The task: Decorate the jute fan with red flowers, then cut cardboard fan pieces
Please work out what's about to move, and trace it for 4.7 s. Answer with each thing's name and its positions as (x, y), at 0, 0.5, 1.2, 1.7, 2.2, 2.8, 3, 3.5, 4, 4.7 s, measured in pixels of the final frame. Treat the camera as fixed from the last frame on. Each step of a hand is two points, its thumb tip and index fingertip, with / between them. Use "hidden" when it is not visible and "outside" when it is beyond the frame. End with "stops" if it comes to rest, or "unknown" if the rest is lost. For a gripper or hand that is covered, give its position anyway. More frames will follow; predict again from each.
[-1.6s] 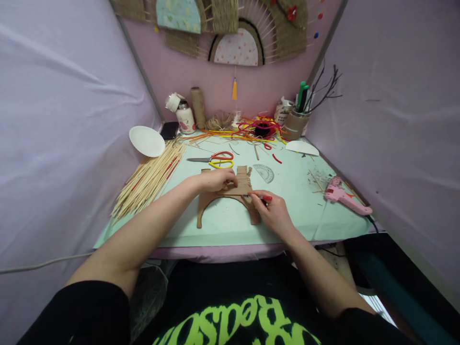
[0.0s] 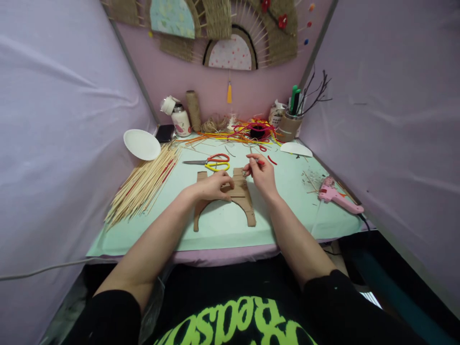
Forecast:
red pen: (257, 161) (261, 164) (257, 167) (255, 166) (253, 166) (239, 154) (238, 154) (235, 156) (226, 161) (226, 161)
large cardboard piece with curved cutouts: (230, 195) (230, 195) (230, 195) (219, 192) (212, 189) (166, 134) (186, 146) (194, 122) (152, 145) (100, 144)
small cardboard semicircle: (229, 191) (203, 155) (183, 171) hidden hidden (164, 180) stops
left hand: (231, 198)/(233, 189) (208, 163)/(200, 151) (189, 173)/(176, 163) (204, 175)/(196, 170) (202, 171)/(198, 168) (160, 154)/(158, 151) (169, 153)/(164, 151) (167, 148)/(171, 150) (183, 151)/(186, 152) (164, 151)/(165, 151)

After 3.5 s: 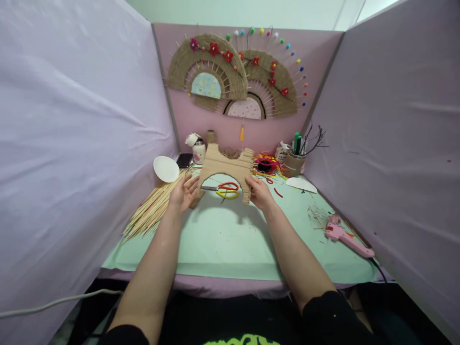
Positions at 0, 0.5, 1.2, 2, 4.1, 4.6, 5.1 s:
red and yellow scissors: (222, 190) (222, 190) (223, 188) (226, 202) (227, 212) (228, 212) (229, 208)
large cardboard piece with curved cutouts: (226, 166) (199, 178) (175, 176) (181, 172) hidden (190, 177) (194, 178)
left hand: (190, 174)/(192, 176) (203, 178)/(205, 179) (188, 177)/(188, 177) (192, 172)/(194, 171) unknown
right hand: (244, 177)/(241, 179) (227, 183)/(222, 190) (230, 191)/(228, 185) (224, 200)/(220, 205) (220, 204)/(223, 216) (222, 203)/(225, 217) (224, 201)/(225, 214)

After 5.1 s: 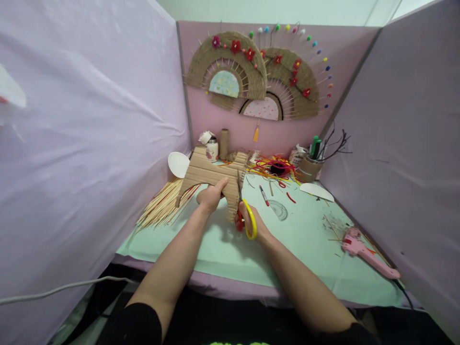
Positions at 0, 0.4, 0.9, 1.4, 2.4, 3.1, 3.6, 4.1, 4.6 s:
right hand: (236, 201)/(236, 213) (237, 200)/(238, 213) (238, 201)/(242, 214) (238, 201)/(238, 211) (240, 205)/(241, 213) (240, 206)/(245, 216) (240, 207)/(243, 216) (241, 208)/(248, 216) (243, 208)/(250, 216)

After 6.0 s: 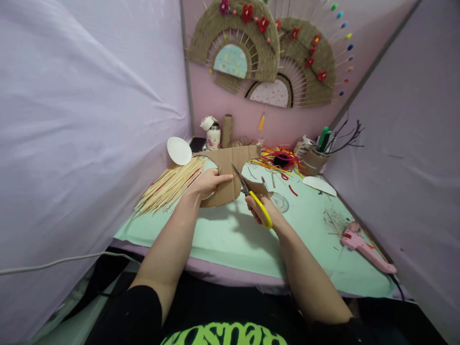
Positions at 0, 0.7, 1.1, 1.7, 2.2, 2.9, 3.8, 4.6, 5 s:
red and yellow scissors: (252, 196) (251, 200) (251, 197) (271, 187) (251, 193) (260, 192) stops
large cardboard piece with curved cutouts: (227, 168) (231, 172) (230, 172) (258, 161) (242, 165) (250, 164) (246, 164) (241, 174) (236, 176)
left hand: (236, 176)/(234, 176) (238, 186)/(236, 186) (238, 183)/(236, 183) (248, 174)/(245, 176) (235, 170)/(233, 166) (239, 172)/(240, 165) (234, 168)/(235, 165) (236, 170)/(237, 167) (233, 169)/(232, 165)
right hand: (244, 196)/(250, 207) (243, 202)/(247, 212) (244, 198)/(252, 211) (274, 175)/(259, 192) (258, 180)/(241, 197) (265, 185)/(246, 196) (256, 185)/(250, 201) (253, 185)/(256, 202) (258, 186)/(251, 200)

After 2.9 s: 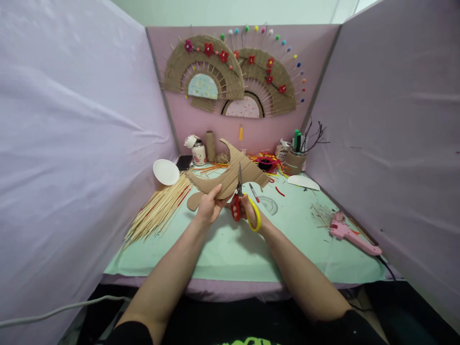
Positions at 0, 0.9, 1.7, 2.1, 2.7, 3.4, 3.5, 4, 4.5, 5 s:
red and yellow scissors: (243, 200) (243, 202) (245, 202) (244, 203) (243, 203) (263, 189) (262, 190) (238, 204) stops
large cardboard piece with curved cutouts: (231, 175) (228, 176) (225, 186) (221, 189) (217, 191) (229, 183) (229, 183) (203, 174) (208, 176) (210, 177)
left hand: (222, 185)/(223, 178) (218, 181)/(219, 179) (219, 183)/(221, 180) (217, 183)/(217, 178) (216, 185)/(217, 181) (231, 194)/(231, 189) (235, 194)/(235, 190) (213, 182)/(209, 177) (219, 188)/(215, 180) (220, 188)/(216, 181)
right hand: (245, 193)/(233, 206) (238, 195)/(237, 210) (236, 195)/(242, 211) (239, 196)/(238, 209) (237, 196)/(244, 217) (241, 194)/(250, 195) (240, 193)/(249, 195) (231, 207)/(235, 214) (231, 208)/(233, 216) (232, 208)/(234, 218)

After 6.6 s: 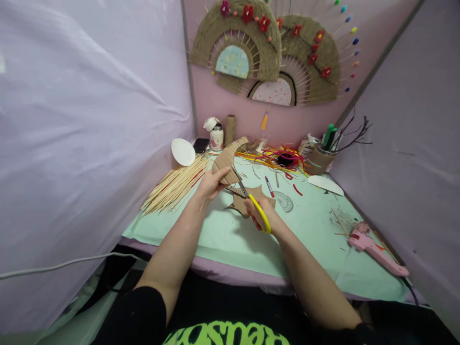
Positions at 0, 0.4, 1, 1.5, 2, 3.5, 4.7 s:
large cardboard piece with curved cutouts: (226, 165) (231, 170) (232, 171) (230, 171) (230, 172) (237, 180) (235, 180)
left hand: (231, 167)/(228, 162) (237, 173)/(235, 169) (237, 173)/(235, 168) (231, 168)/(231, 168) (234, 171)/(233, 169) (242, 175)/(237, 176) (237, 170)/(232, 175)

